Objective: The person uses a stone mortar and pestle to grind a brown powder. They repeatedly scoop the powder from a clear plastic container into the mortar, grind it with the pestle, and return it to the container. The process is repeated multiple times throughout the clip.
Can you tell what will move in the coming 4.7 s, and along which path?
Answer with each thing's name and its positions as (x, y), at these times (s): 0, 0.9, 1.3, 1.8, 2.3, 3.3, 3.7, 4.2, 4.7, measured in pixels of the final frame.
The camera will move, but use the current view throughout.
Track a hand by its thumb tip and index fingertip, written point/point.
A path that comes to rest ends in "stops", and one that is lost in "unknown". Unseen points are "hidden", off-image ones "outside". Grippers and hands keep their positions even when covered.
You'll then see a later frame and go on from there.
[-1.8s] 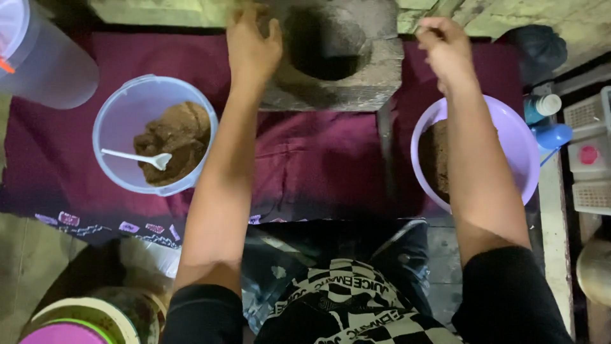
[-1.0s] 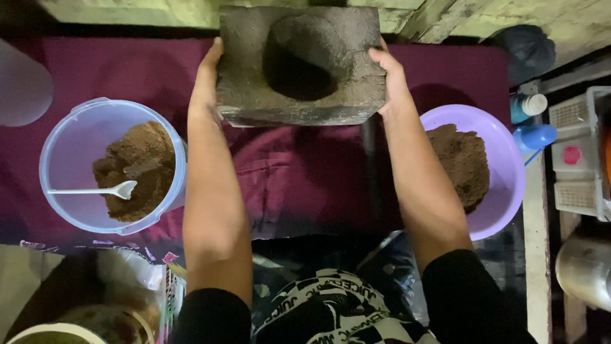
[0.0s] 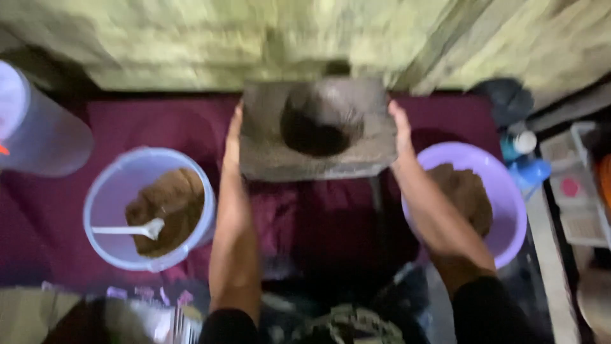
rectangular stone mortar: (318, 129) (316, 213) (315, 209) stops
left hand: (242, 91)/(248, 79) (247, 191)/(251, 174) (249, 186)/(251, 166) (246, 217)/(246, 184) (263, 229)/(257, 196) (258, 231)/(258, 195) (259, 229)/(257, 194) (284, 226)/(286, 200) (403, 181)/(409, 173)
right hand: (402, 86)/(385, 71) (401, 186)/(381, 176) (401, 195)/(414, 183) (399, 204)/(396, 177) (386, 232)/(389, 200) (387, 233)/(393, 198) (388, 231)/(396, 198) (438, 252)/(431, 219) (394, 249)/(404, 227)

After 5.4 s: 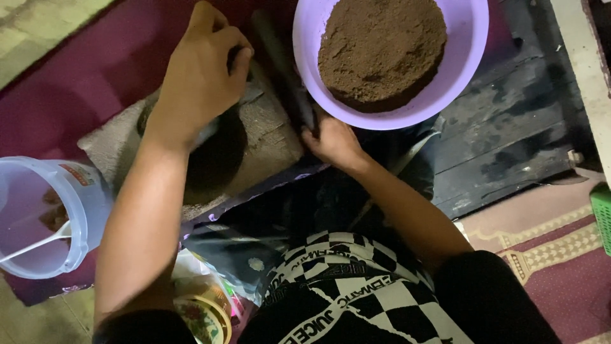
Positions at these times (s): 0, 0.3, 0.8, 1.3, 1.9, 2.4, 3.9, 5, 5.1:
long dark pestle: (288, 76) (294, 77) (284, 82) (255, 84) (196, 162) (174, 145) (158, 92) stops
left hand: (243, 53)/(246, 52) (242, 53)/(247, 47) outside/(210, 33) (168, 24)/(180, 27) (188, 190)/(177, 160) (209, 180)/(197, 162) (116, 196)/(86, 163) outside outside
right hand: (304, 131)/(312, 112) (308, 125)/(309, 137) (321, 162)/(309, 145) (326, 163)/(317, 140) (248, 161)/(259, 153) (147, 146)/(147, 142) (214, 95)/(185, 63) outside outside

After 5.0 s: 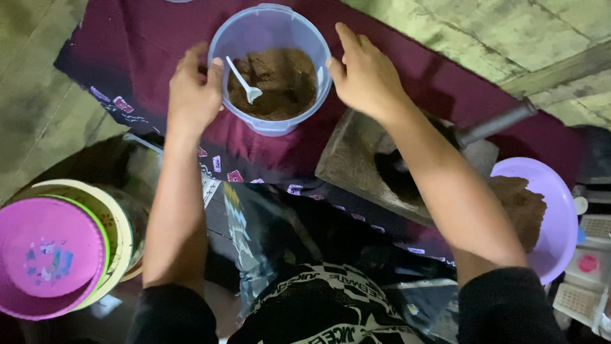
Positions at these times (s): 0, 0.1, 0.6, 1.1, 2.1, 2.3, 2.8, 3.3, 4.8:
clear plastic container of brown powder: (270, 69) (269, 68) (289, 92) stops
white plastic spoon: (244, 82) (244, 82) (244, 82) (267, 100) (254, 89) (263, 79) (250, 90) (255, 87) (264, 98)
metal spoon: hidden hidden (321, 106) (310, 93) (320, 98) (307, 103) (304, 99) (299, 89) (313, 110)
left hand: (217, 60)/(205, 44) (211, 64)/(220, 53) (235, 95)/(228, 75) (256, 75)/(258, 90) (254, 77)/(247, 99) (264, 76)/(255, 95) (247, 61)/(235, 75) (257, 67)/(244, 82) (265, 91)/(252, 109)
right hand: (333, 59)/(340, 23) (323, 53)/(325, 35) (347, 74)/(337, 69) (317, 84)/(309, 82) (317, 92)/(324, 107) (298, 92)/(298, 104) (306, 82)/(307, 95) (304, 88)/(301, 85) (314, 108)/(324, 119)

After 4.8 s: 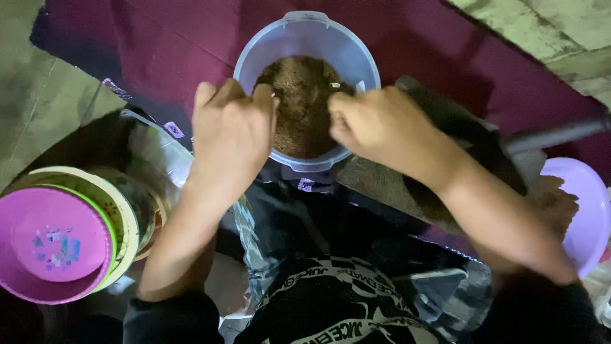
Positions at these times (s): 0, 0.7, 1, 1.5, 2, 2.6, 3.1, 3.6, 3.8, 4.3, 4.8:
white plastic spoon: (273, 96) (255, 82) (274, 93) (260, 71) (267, 84) (256, 87) (263, 81) (269, 75) stops
metal spoon: (332, 113) (343, 92) (348, 83) (310, 63) (347, 98) (303, 142) (312, 135) (311, 121) (312, 114) (308, 109) (301, 88)
left hand: (276, 96)/(260, 119) (255, 78)/(246, 96) (282, 77)/(265, 88) (268, 58)/(246, 70) (272, 80)/(255, 86) (253, 74)/(243, 82) (258, 86)/(259, 93) (265, 75)/(265, 88) (258, 75)/(258, 86) (271, 74)/(258, 83) (268, 75)/(262, 77)
right hand: (336, 118)/(347, 132) (358, 99)/(362, 111) (344, 80)/(340, 86) (329, 54)/(322, 59) (356, 90)/(370, 109) (293, 138)/(300, 148) (300, 133)/(302, 132) (306, 140)/(319, 139) (318, 105)/(313, 118) (322, 98)/(306, 109) (304, 108)/(301, 99)

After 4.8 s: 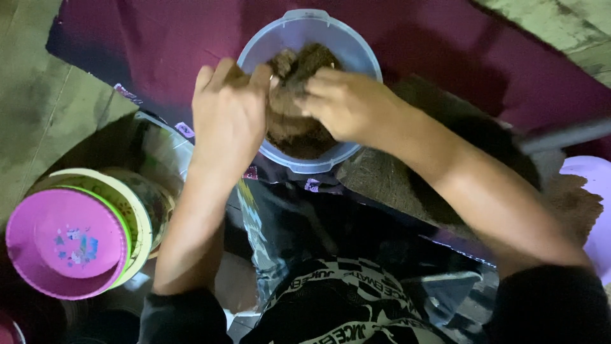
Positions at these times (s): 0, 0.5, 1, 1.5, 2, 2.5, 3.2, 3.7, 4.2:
white plastic spoon: (272, 79) (277, 89) (282, 100) (263, 80) (278, 125) (285, 127) (261, 92) (282, 104) (269, 78)
metal spoon: (302, 91) (292, 101) (319, 110) (320, 58) (327, 141) (327, 145) (310, 71) (312, 115) (326, 78)
left hand: (268, 79)/(261, 81) (248, 92)/(254, 98) (281, 98)/(266, 108) (254, 75)/(253, 73) (274, 128)/(267, 136) (282, 121)/(278, 127) (258, 86)/(249, 102) (280, 105)/(268, 113) (248, 76)/(253, 86)
right hand: (305, 111)/(302, 102) (304, 114)/(295, 111) (330, 119)/(335, 132) (324, 65)/(324, 58) (340, 145)/(343, 154) (337, 149)/(342, 154) (325, 82)/(309, 78) (323, 123)/(335, 131) (342, 77)/(347, 92)

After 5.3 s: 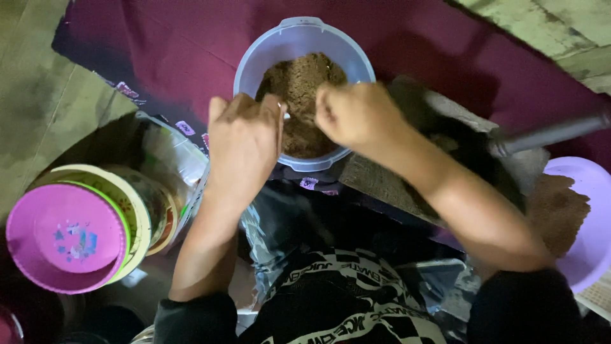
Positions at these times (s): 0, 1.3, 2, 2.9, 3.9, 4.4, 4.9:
white plastic spoon: (284, 112) (277, 91) (284, 125) (290, 117) (275, 111) (261, 89) (250, 84)
metal spoon: (321, 107) (310, 93) (313, 131) (347, 93) (307, 105) (320, 88) (315, 68)
left hand: (281, 105)/(275, 116) (260, 89)/(265, 95) (277, 116)/(277, 128) (282, 117)/(287, 128) (258, 104)/(264, 118) (259, 79)/(252, 84) (242, 78)/(237, 64)
right hand: (317, 105)/(332, 120) (325, 103)/(326, 114) (340, 129)/(318, 139) (354, 101)/(355, 108) (328, 103)/(315, 118) (336, 84)/(326, 89) (342, 66)/(345, 69)

